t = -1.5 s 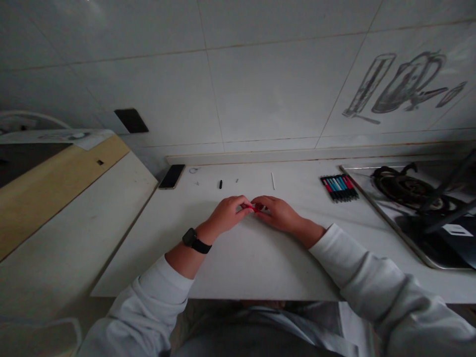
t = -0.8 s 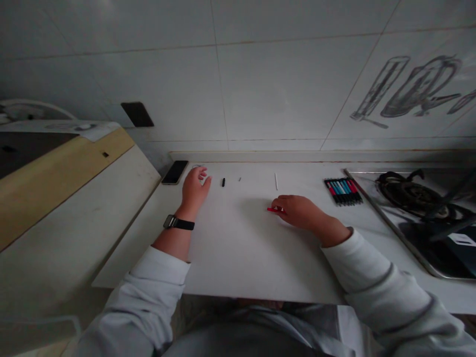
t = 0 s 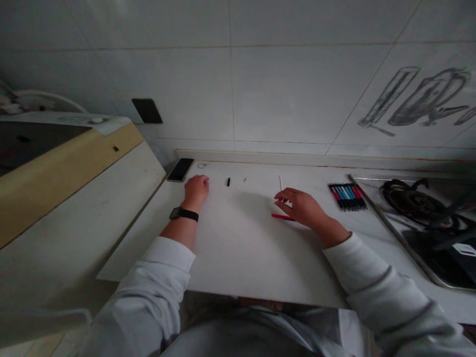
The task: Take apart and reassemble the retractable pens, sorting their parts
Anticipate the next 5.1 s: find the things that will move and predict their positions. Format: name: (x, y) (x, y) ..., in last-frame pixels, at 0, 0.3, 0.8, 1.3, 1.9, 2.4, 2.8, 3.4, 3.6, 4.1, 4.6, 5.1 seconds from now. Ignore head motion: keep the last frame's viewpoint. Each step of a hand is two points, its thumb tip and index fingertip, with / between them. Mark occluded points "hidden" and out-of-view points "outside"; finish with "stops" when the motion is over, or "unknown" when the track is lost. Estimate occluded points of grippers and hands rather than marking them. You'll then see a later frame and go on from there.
black pen grip section: (228, 181) (228, 181) (227, 182) (234, 177) (271, 192) (262, 197) (261, 199) (259, 198) (260, 199) stops
small silver pen tip: hidden hidden hidden (216, 173) (253, 196) (253, 196) (254, 199) (253, 198) (253, 198) hidden hidden hidden
left hand: (207, 183)/(209, 180) (207, 185)/(209, 185) (220, 178)/(221, 179) (217, 172)/(216, 173) (252, 201)/(251, 197) (253, 199)/(251, 197) (254, 199)/(252, 202) (252, 199)/(251, 200) (253, 199)/(252, 200) (253, 200)/(252, 202) (253, 199)/(252, 203) (252, 204)/(252, 203)
right hand: (278, 203)/(276, 202) (265, 182)/(262, 179) (231, 185)/(229, 184) (235, 180)/(235, 178) (272, 196)/(268, 194) (266, 201)/(263, 199) (265, 202)/(263, 200) (266, 201)/(264, 201) (265, 203)/(264, 198) (264, 204)/(263, 202) (266, 203)/(263, 203) (265, 202)/(267, 210)

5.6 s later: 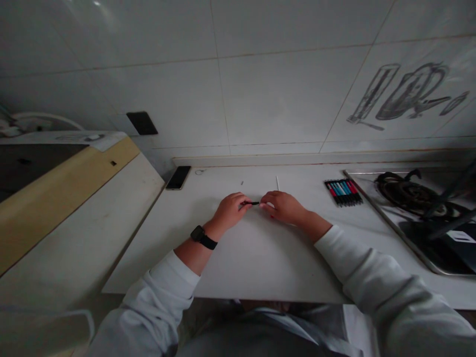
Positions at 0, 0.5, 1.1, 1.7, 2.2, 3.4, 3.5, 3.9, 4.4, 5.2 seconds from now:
black pen grip section: (253, 203) (235, 185) (238, 186) (252, 199) (253, 202) (248, 195) (245, 194) (243, 196) (243, 191) (250, 194)
small pen spring: (242, 182) (242, 182) (246, 183) (260, 195) (258, 200) hidden hidden hidden hidden hidden
white ink refill: (277, 183) (277, 183) (277, 183) (277, 183) (277, 183) (283, 185) (282, 186) (283, 192) (281, 191) (264, 196)
left hand: (251, 206)/(252, 205) (234, 188)/(235, 191) (236, 189)/(237, 190) (249, 202)/(249, 200) (253, 206)/(253, 204) (246, 199)/(247, 200) (243, 199)/(244, 200) (241, 199)/(242, 200) (242, 195)/(241, 195) (245, 197)/(247, 194)
right hand: (260, 206)/(261, 206) (251, 184)/(244, 180) (253, 187)/(249, 185) (263, 198)/(261, 198) (262, 202)/(259, 202) (284, 187)/(282, 188) (285, 188)/(283, 188) (288, 193)/(288, 193) (285, 191)/(280, 190) (271, 198)/(269, 197)

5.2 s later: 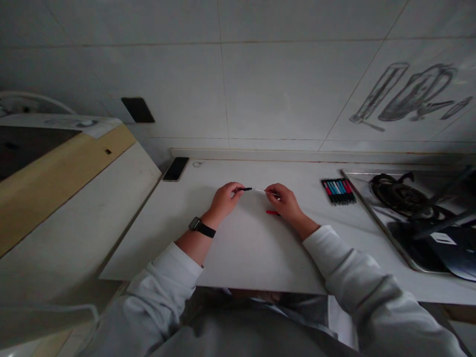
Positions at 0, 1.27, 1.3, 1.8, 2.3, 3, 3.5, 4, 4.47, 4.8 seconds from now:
red pen barrel: (273, 212) hidden hidden (273, 211) (280, 190) (276, 195) (269, 200) stops
black pen grip section: (247, 188) (254, 198) (254, 199) (240, 183) (249, 191) (250, 194) (255, 199) stops
white ink refill: (261, 191) (265, 198) (265, 198) (244, 172) (259, 189) (261, 194) hidden hidden hidden hidden
left hand: (242, 192)/(244, 189) (250, 202)/(253, 200) (250, 202)/(253, 200) (239, 188)/(241, 188) (245, 195)/(247, 193) (247, 197)/(249, 195) (251, 200)/(253, 201) (250, 198)/(247, 207) (249, 197)/(249, 199) (249, 198)/(248, 196)
right hand: (268, 194)/(266, 193) (265, 201)/(260, 199) (264, 202)/(260, 199) (270, 214)/(270, 212) (275, 191)/(274, 190) (272, 195)/(269, 195) (266, 202)/(262, 202) stops

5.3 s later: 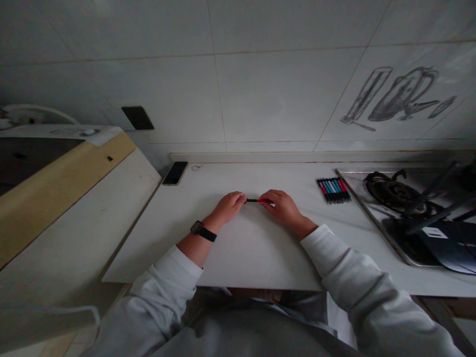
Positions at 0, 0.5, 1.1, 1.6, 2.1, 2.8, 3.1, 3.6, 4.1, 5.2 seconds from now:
red pen barrel: (264, 201) (264, 202) (264, 201) (251, 216) (256, 204) (259, 196) (267, 193) (283, 187) (300, 180) (321, 177)
black pen grip section: (251, 200) (253, 201) (254, 200) (244, 205) (246, 201) (249, 202) (257, 203) (275, 194) (291, 187) hidden
right hand: (262, 202)/(259, 203) (262, 202)/(259, 203) (262, 202)/(260, 203) (263, 199)/(262, 201) (260, 210)/(255, 204) (265, 194)/(266, 190) (272, 188)/(276, 183) (287, 180)/(292, 177) (304, 173)/(310, 171) (318, 178)/(319, 175)

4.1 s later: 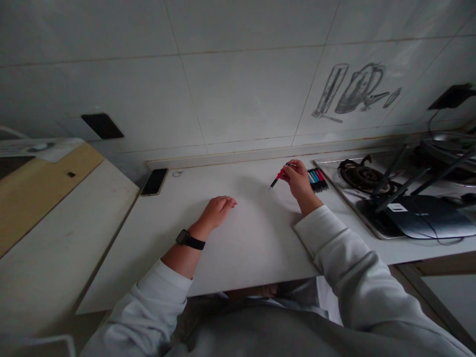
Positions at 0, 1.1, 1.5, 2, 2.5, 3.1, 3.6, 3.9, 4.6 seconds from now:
red pen barrel: (281, 175) (300, 169) (295, 173) (295, 175) (297, 175) (298, 174) (300, 182) stops
left hand: (233, 200)/(236, 206) (236, 205)/(236, 208) (235, 207)/(237, 208) (235, 208)/(238, 208) (235, 208)/(238, 209) (236, 210)/(238, 209) (234, 205)/(237, 204) stops
right hand: (284, 168)/(289, 165) (298, 171)/(299, 168) (296, 176)/(295, 174) (295, 178)/(296, 177) (300, 177)/(298, 176) (301, 178)/(298, 177) (271, 180)/(270, 182) (245, 203)/(243, 206) (245, 206)/(242, 208)

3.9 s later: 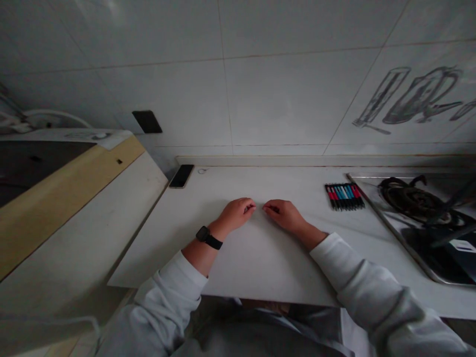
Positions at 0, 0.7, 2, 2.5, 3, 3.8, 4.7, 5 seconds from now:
left hand: (254, 209)/(256, 209) (253, 210)/(254, 212) (322, 280)/(318, 283) outside/(337, 334) unknown
right hand: (266, 209)/(263, 212) (265, 212)/(262, 213) (286, 158)/(287, 158) (283, 166)/(285, 164) (235, 216)/(235, 216) (192, 336)/(192, 318) (331, 188)/(353, 177) (328, 194)/(353, 187)

